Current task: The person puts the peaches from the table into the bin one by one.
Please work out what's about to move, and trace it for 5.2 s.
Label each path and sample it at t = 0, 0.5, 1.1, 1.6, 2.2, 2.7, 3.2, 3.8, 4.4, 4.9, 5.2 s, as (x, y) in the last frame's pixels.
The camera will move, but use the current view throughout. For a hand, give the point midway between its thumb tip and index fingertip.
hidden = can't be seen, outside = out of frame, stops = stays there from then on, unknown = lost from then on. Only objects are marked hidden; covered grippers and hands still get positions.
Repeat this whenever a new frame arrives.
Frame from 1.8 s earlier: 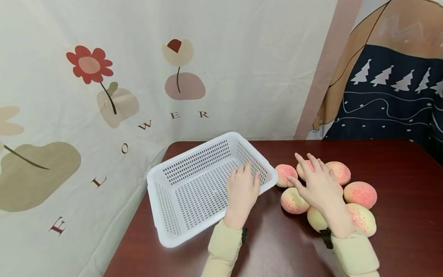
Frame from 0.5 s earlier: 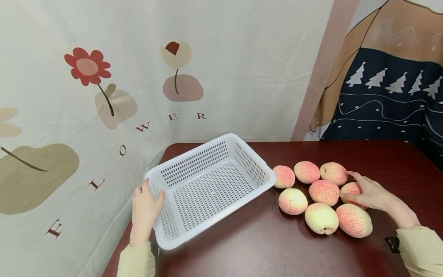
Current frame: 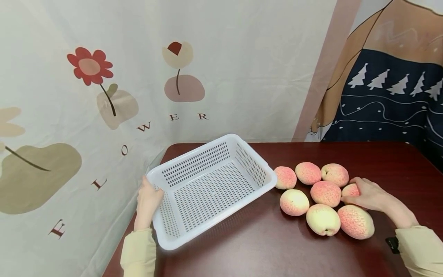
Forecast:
pink and yellow peach: (355, 194) (349, 178) (261, 143) (194, 165) (184, 184) stops
pink and yellow peach: (284, 178) (284, 178) (284, 178) (284, 178) (284, 178) (284, 178) (284, 178) (284, 178) (284, 177) (281, 172) (278, 160)
right hand: (342, 192) (337, 175) (251, 143) (182, 163) (169, 185) (169, 185) (182, 170) (260, 154) (270, 182) (268, 175) (268, 162)

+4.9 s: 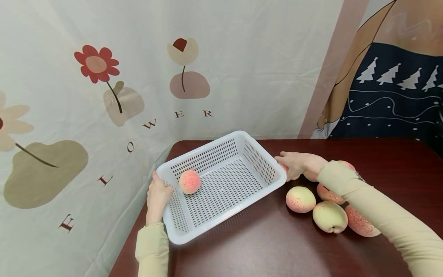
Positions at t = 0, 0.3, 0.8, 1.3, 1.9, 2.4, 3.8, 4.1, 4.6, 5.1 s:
pink and yellow peach: (287, 169) (284, 157) (266, 143) (226, 155) (208, 168) (209, 171) (213, 174) stops
right hand: (274, 173) (274, 160) (256, 145) (216, 157) (196, 170) (196, 172) (210, 156) (226, 147) (269, 149) (288, 164)

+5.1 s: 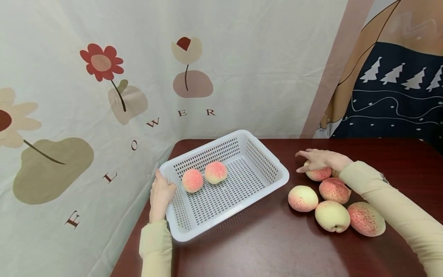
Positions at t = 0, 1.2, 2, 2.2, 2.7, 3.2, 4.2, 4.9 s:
pink and yellow peach: (318, 170) (300, 147) (237, 143) (232, 151) (234, 163) stops
right hand: (291, 164) (280, 144) (223, 146) (218, 154) (216, 165) (214, 167) (272, 143) (325, 166)

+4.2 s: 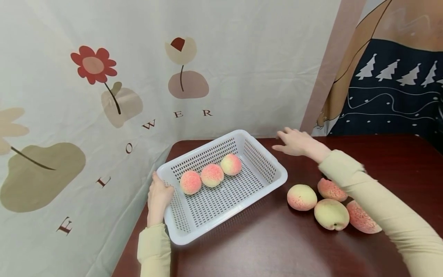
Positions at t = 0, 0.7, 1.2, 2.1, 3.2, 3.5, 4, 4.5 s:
pink and yellow peach: (342, 170) (342, 170) (341, 170) (307, 146) (213, 175) (205, 188) (198, 204) (194, 212)
right hand: (269, 143) (322, 164) (322, 166) (289, 141) (198, 171) (185, 186) (176, 206) (172, 211)

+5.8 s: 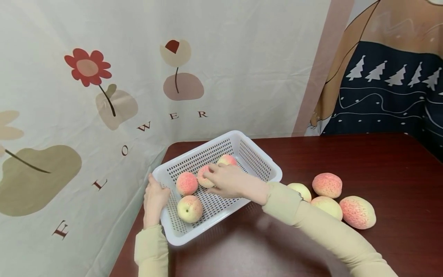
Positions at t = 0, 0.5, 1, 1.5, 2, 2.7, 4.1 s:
pink and yellow peach: (298, 193) (298, 193) (298, 193) (294, 197) (294, 198) (293, 191) (213, 195)
right hand: (201, 186) (246, 177) (275, 181) (275, 196) (279, 203) (280, 196) (197, 197)

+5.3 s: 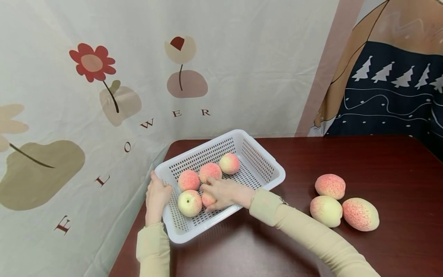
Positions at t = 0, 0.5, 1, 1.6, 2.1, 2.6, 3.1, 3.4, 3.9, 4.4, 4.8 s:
pink and yellow peach: (330, 186) (330, 186) (330, 186) (330, 186) (330, 186) (330, 187) (329, 182) (326, 168) (302, 154) (264, 169) (245, 183)
right hand: (197, 201) (196, 196) (202, 186) (266, 167) (300, 175) (307, 185) (307, 179) (304, 166) (281, 150) (245, 164) (226, 182)

